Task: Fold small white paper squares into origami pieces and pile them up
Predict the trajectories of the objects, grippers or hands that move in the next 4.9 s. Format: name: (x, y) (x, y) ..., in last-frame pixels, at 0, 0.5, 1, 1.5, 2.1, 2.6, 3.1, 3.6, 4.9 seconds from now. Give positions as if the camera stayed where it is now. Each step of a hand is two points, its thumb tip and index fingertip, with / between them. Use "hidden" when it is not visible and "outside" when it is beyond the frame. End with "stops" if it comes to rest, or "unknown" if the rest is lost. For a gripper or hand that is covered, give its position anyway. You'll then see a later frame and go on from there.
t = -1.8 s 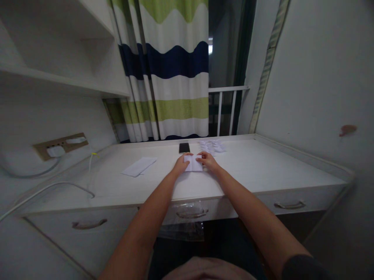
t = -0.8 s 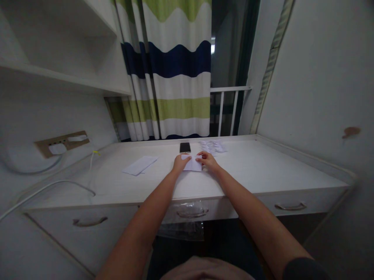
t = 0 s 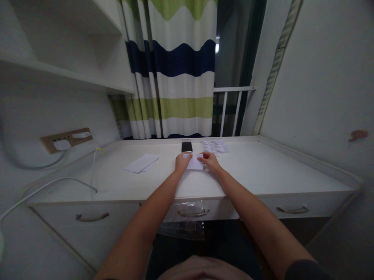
left hand: (191, 155)/(190, 154) (191, 156)/(192, 156) (190, 155)/(190, 156) (189, 154)/(189, 156) (189, 154)/(189, 156) (190, 154)/(189, 155) (193, 154)/(192, 155) (193, 154)/(192, 155) (197, 160)/(197, 156)
right hand: (196, 158)/(198, 157) (197, 158)/(196, 156) (198, 158)/(193, 157) (196, 161)/(190, 159) (196, 163)/(190, 159) (194, 159)/(192, 158) (194, 160)/(195, 157) (194, 160)/(195, 157) (195, 157)/(198, 154)

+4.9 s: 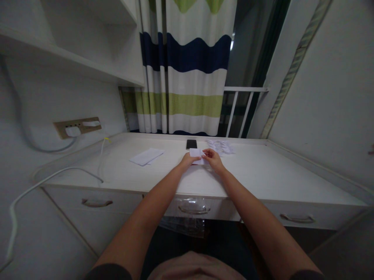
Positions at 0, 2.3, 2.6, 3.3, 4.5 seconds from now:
left hand: (202, 158)/(201, 154) (200, 161)/(201, 156) (201, 161)/(201, 156) (199, 159)/(199, 154) (196, 154)/(194, 151)

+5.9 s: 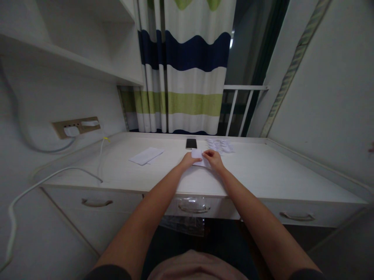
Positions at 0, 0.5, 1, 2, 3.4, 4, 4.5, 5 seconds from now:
left hand: (202, 161)/(201, 155) (202, 158)/(201, 156) (200, 155)/(202, 151) (199, 150)/(203, 150) (206, 160)/(200, 163) (206, 163)/(201, 164) stops

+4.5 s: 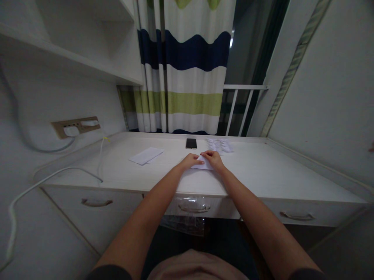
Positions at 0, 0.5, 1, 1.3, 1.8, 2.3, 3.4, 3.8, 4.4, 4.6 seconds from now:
left hand: (206, 164)/(200, 164) (206, 163)/(201, 164) (206, 163)/(200, 164) (206, 163)/(199, 164) (206, 158)/(198, 163) (205, 156)/(199, 163) (203, 155)/(199, 161) (202, 155)/(200, 161) (203, 155)/(201, 159) (201, 155)/(203, 155)

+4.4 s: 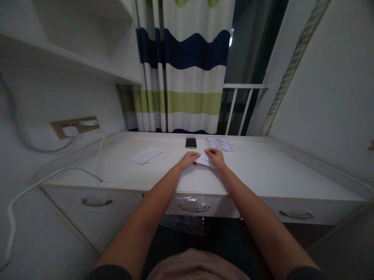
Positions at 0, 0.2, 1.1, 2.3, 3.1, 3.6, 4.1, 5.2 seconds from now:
folded white paper: (203, 160) (204, 159) (204, 163) (198, 150) (198, 150) (197, 154) (196, 155) (201, 153)
left hand: (203, 154)/(201, 159) (201, 154)/(202, 154) (203, 161)/(206, 159) (195, 150)/(196, 148) (195, 150)/(196, 148) (196, 151)/(198, 151) (195, 152)/(198, 153) (201, 152)/(201, 153)
right hand: (204, 150)/(204, 153) (205, 149)/(205, 152) (202, 152)/(202, 155) (205, 149)/(204, 147) (202, 153)/(202, 148) (200, 156)/(199, 152) (199, 156)/(198, 154) (203, 148)/(205, 152)

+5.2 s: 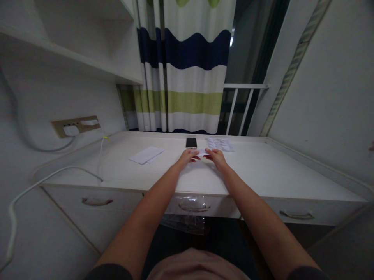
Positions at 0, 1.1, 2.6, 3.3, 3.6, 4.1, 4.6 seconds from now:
left hand: (201, 151)/(201, 153) (200, 150)/(199, 152) (198, 149)/(197, 148) (196, 147)/(196, 144) (195, 146)/(194, 142) (197, 149)/(195, 144) (200, 152)/(198, 151)

